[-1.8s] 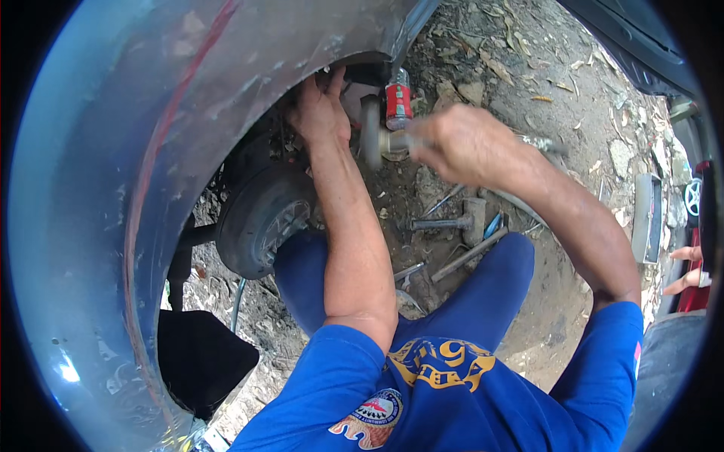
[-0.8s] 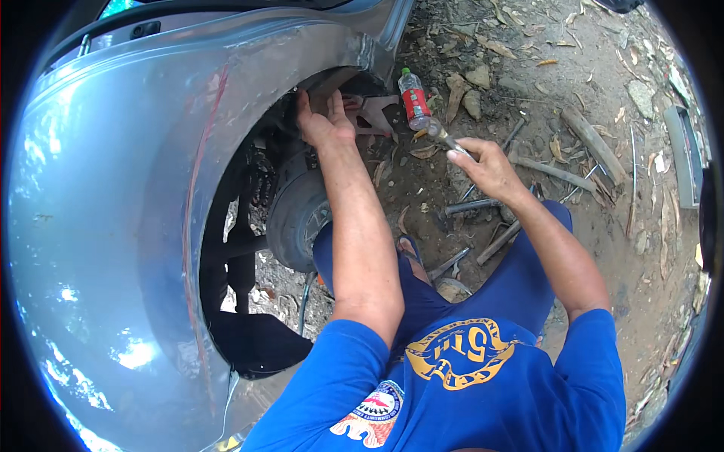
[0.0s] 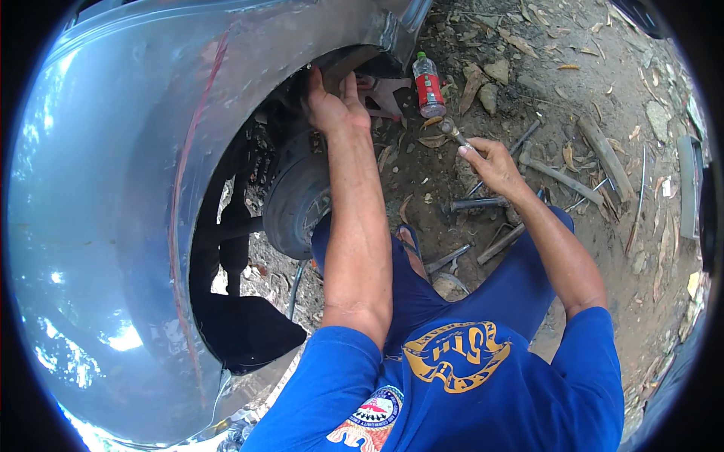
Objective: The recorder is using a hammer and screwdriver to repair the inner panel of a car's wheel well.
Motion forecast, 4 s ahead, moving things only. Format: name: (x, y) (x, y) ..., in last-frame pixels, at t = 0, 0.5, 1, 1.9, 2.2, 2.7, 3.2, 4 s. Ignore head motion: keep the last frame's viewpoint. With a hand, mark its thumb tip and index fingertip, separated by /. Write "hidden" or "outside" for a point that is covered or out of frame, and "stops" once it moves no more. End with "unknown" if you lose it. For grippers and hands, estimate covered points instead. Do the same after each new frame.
ball-peen hammer: (468, 147) (451, 116) (417, 116) (430, 94) (429, 88) (413, 100) (493, 152) (591, 237)
flat curved metal dolly: (345, 64) (350, 70) (343, 70) (329, 73) (324, 80) (325, 79) (342, 66) (498, 265)
left hand: (307, 70)/(312, 67) (315, 73)/(322, 68) (312, 67)/(316, 61) (304, 68)/(311, 61) (300, 71)/(308, 62) (301, 72)/(312, 62) (303, 80)/(307, 74) (520, 252)/(514, 235)
right hand: (461, 151)/(462, 153) (450, 128)/(446, 114) (419, 118)/(413, 113) (428, 75)/(408, 97) (431, 78)/(406, 100) (401, 83)/(394, 109) (505, 140)/(503, 161) (588, 238)/(593, 231)

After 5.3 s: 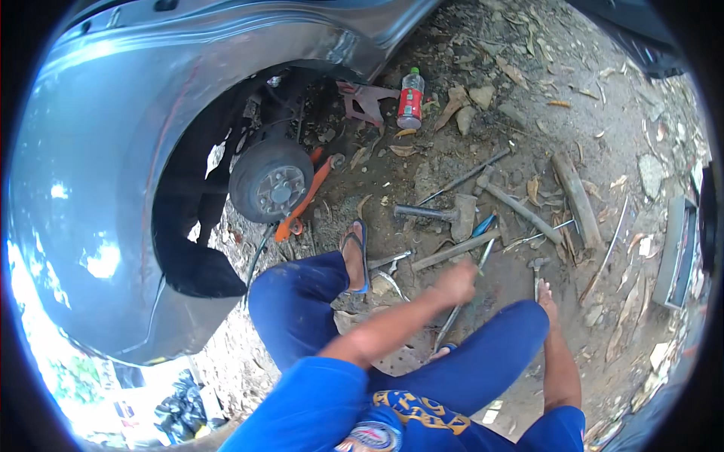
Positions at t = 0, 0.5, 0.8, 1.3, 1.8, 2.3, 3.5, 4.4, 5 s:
green-handled screwdriver: (476, 272) (318, 103) (313, 80) hidden hidden hidden hidden (326, 86) (331, 82)
left hand: (466, 288)/(471, 272) (314, 119)/(308, 112) (311, 93)/(303, 80) (315, 93)/(322, 72) (323, 90)/(319, 66) (333, 92)/(325, 70) (345, 88)/(335, 92) (341, 85)/(331, 85) (350, 79)/(339, 89)
right hand: (526, 303)/(541, 279) (539, 295)/(547, 286) (547, 275)/(565, 249) (541, 261)/(555, 246) (538, 255)/(554, 244) (536, 252)/(550, 244) stops

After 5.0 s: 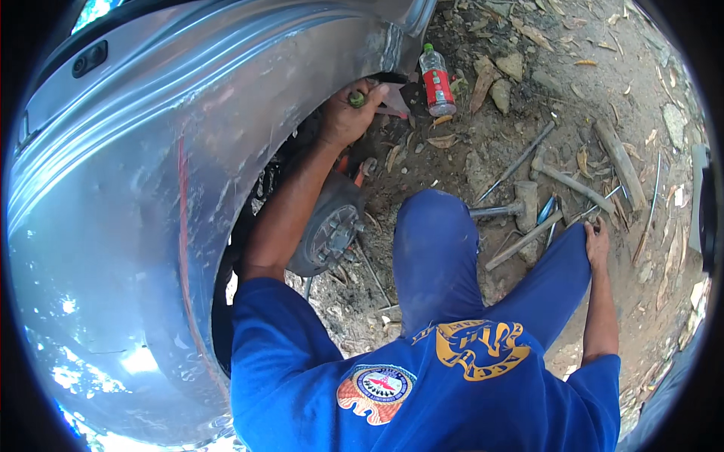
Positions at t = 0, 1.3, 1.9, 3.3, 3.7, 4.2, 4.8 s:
green-handled screwdriver: (359, 97) (345, 95) hidden (333, 92) (360, 116) (333, 103) (355, 89)
left hand: (384, 88)/(370, 104) (367, 88)/(358, 78) (327, 76)/(316, 72) (340, 92)/(328, 95) (387, 131)/(366, 139) (352, 93)/(332, 106) (353, 94)/(343, 85)

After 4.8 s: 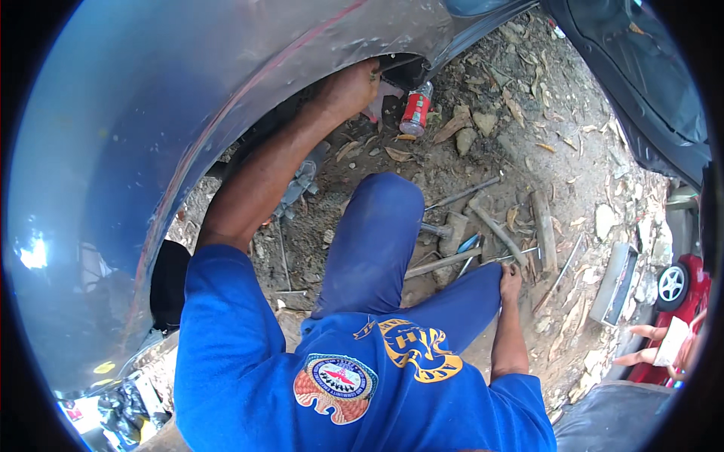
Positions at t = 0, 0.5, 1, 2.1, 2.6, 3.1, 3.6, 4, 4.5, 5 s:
green-handled screwdriver: (380, 70) hidden hidden hidden (378, 72) (375, 70) (372, 69) (369, 68) (361, 78) (512, 249)
left hand: (377, 73)/(371, 62) (374, 78)/(374, 66) (380, 69)/(375, 54) (371, 72)/(368, 63) (369, 71)/(374, 59) (370, 68)/(375, 55) (370, 69)/(369, 59) (371, 72)/(370, 63) (363, 92)/(341, 91) (520, 250)/(512, 203)
right hand: (503, 264)/(511, 264) (506, 265)/(512, 266) (504, 265)/(510, 265) (502, 267)/(508, 267) (503, 268)/(509, 268) (503, 270)/(509, 269) (502, 271)/(508, 271) (501, 269)/(507, 269) (470, 251)/(485, 236) (493, 268)/(504, 247)

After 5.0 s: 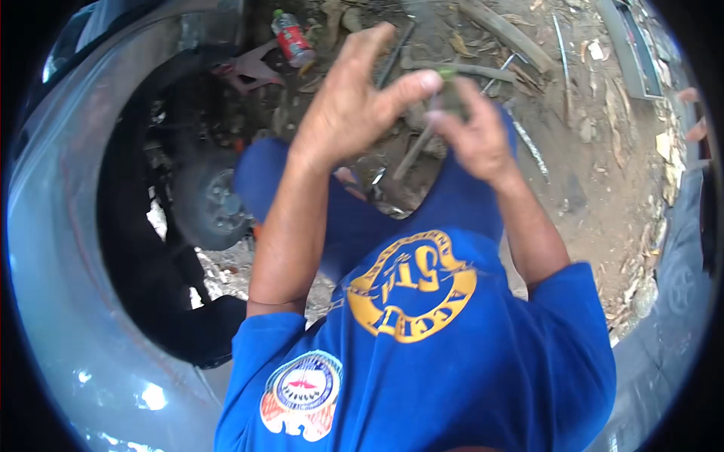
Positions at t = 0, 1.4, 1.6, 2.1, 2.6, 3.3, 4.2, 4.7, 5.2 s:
ball-peen hammer: (527, 141) (527, 141) (527, 141) (527, 141) (527, 141) (527, 134) (526, 134) (526, 134) (276, 49)
flat curved metal dolly: hidden (457, 210) (457, 210) (460, 211) (464, 212) (201, 82) (196, 69) (199, 69) (197, 81)
left hand: (428, 77)/(390, 38) (389, 198)/(384, 200) (409, 193)/(403, 201) (461, 201)/(458, 194) (467, 186)/(447, 178) (181, 109)/(185, 95) (191, 95)/(188, 88) (180, 102)/(177, 93) (169, 90)/(177, 75)
right hand: (441, 117)/(443, 85) (537, 151)/(547, 159) (537, 154)/(546, 161) (534, 149)/(541, 155) (544, 135)/(539, 148) (533, 142)/(542, 139) (545, 151)/(550, 144) (542, 137)/(547, 146) (343, 59)/(337, 90)

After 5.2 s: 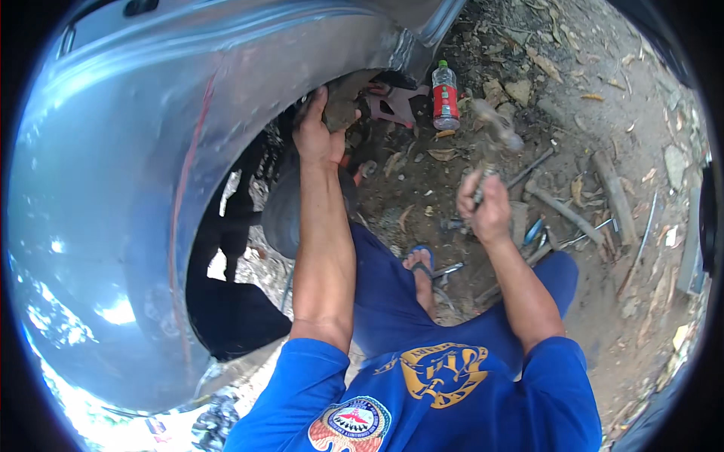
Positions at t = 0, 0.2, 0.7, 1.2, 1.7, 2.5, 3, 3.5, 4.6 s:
ball-peen hammer: (486, 169) (437, 139) (424, 129) (413, 136) (394, 143) (439, 140) (442, 139) (474, 143) (430, 113)
flat curved metal dolly: (345, 99) (339, 104) (331, 112) (331, 110) (334, 114) (336, 104) (337, 104) (341, 102) (328, 101)
left hand: (315, 91)/(328, 80) (315, 93)/(320, 80) (300, 98)/(315, 84) (303, 102)/(314, 87) (303, 101)/(325, 88) (311, 91)/(321, 77) (306, 90)/(324, 78) (309, 91)/(331, 80) (308, 89)/(317, 75)
right hand: (493, 174)/(470, 194) (446, 146)/(420, 173) (430, 139)/(405, 167) (422, 149)/(407, 178) (402, 142)/(391, 169) (446, 151)/(450, 143) (450, 148)/(456, 137) (473, 154)/(481, 146) (441, 151)/(448, 140)

